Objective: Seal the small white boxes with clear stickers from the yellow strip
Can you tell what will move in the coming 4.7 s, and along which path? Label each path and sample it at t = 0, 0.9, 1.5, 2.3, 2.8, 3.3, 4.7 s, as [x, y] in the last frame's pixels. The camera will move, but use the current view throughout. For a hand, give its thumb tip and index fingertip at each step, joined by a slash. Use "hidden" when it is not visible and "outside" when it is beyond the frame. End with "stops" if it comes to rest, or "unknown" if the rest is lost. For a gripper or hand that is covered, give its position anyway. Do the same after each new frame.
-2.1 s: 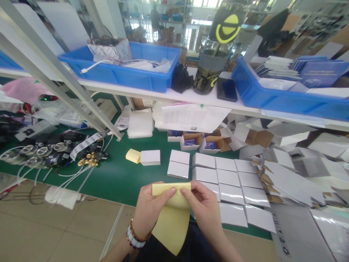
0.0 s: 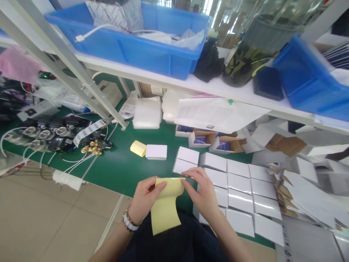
yellow sticker backing strip: [166, 204] [166, 179] stops
small white box: [184, 167] [187, 167] [187, 169] [188, 169] [188, 170] [187, 169] [165, 163]
clear round sticker: [181, 178] [185, 171] [186, 174] [184, 175] [185, 176] hidden hidden
left hand: [167, 182]/[164, 192] [180, 176]/[181, 170] [182, 175]/[184, 172] [182, 175]/[181, 175] [182, 175]/[181, 175] [182, 174]/[181, 175] [157, 170]/[160, 162]
right hand: [184, 179]/[181, 175] [190, 173]/[190, 174] [188, 175]/[187, 175] [186, 174]/[187, 175] [190, 175]/[189, 176] [186, 175]/[186, 177] [161, 171]/[161, 169]

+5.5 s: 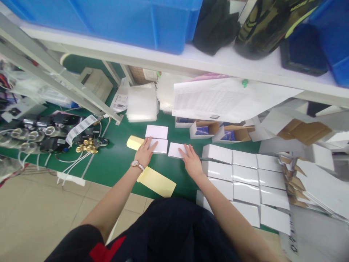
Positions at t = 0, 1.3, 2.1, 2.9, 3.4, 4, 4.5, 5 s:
yellow sticker backing strip: [156, 182] [177, 181] [164, 194] [156, 182] [155, 176] stops
clear round sticker: hidden hidden hidden [181, 167] [180, 157] stops
left hand: [151, 152]/[157, 143] [166, 193]/[171, 185] [160, 181]/[161, 180] [160, 168]/[159, 166] [174, 162]/[175, 157] stops
right hand: [189, 159]/[180, 150] [176, 191]/[169, 179] [173, 185]/[171, 182] [182, 167]/[182, 169] [183, 158]/[184, 159] [181, 159]/[181, 159] [180, 158]/[181, 159] [183, 158]/[184, 156]

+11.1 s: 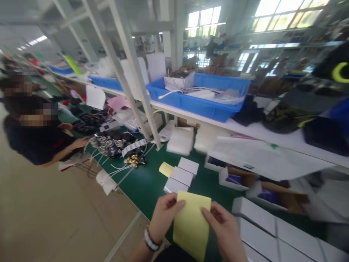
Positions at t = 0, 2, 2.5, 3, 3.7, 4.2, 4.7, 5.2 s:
yellow sticker backing strip: [192, 222] [196, 209] [196, 209] [191, 227] [172, 208] [179, 182] stops
small white box: [256, 216] [256, 216] [256, 216] [256, 216] [256, 216] [256, 216] [262, 215] [231, 201]
clear round sticker: hidden hidden hidden hidden [206, 202] [232, 200] [281, 235] [278, 248]
left hand: [189, 203]/[188, 206] [199, 214]/[195, 214] [197, 217]/[196, 215] [191, 215]/[186, 220] [175, 188]/[174, 192] [207, 174]/[207, 171] [249, 216]/[257, 205] [222, 205]/[233, 198]

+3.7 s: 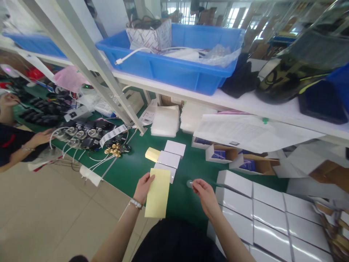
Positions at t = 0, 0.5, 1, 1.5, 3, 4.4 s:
yellow sticker backing strip: [158, 193] [163, 167] stops
small white box: [236, 182] [236, 182] [239, 182] [213, 174] [200, 176] [200, 176]
clear round sticker: [190, 184] [214, 178] [255, 199] [251, 210] [200, 183] [197, 182]
left hand: [158, 175]/[158, 178] [191, 155]/[191, 152] [229, 185]/[235, 175] [205, 180]/[215, 172] [194, 183]/[195, 182] [194, 183]/[194, 183]
right hand: [191, 182]/[192, 186] [217, 177]/[217, 181] [262, 197]/[261, 200] [255, 205]/[253, 207] [201, 183]/[201, 184] [200, 185]/[202, 185]

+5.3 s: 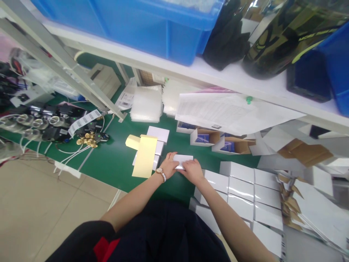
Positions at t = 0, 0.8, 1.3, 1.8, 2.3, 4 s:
yellow sticker backing strip: [145, 156] [145, 156] [147, 157] [150, 161] [147, 175] hidden
small white box: [183, 161] [178, 152] [176, 146] stops
small white box: [216, 181] [216, 181] [216, 181] [204, 178] [182, 199] hidden
left hand: [175, 169]/[176, 168] [173, 162]/[171, 159] [156, 168]/[144, 151] [156, 169]/[152, 156] [142, 172]/[147, 168] unknown
right hand: [181, 169]/[183, 168] [180, 162]/[176, 156] [206, 181]/[214, 167] [195, 171]/[197, 163] [179, 173]/[185, 160] unknown

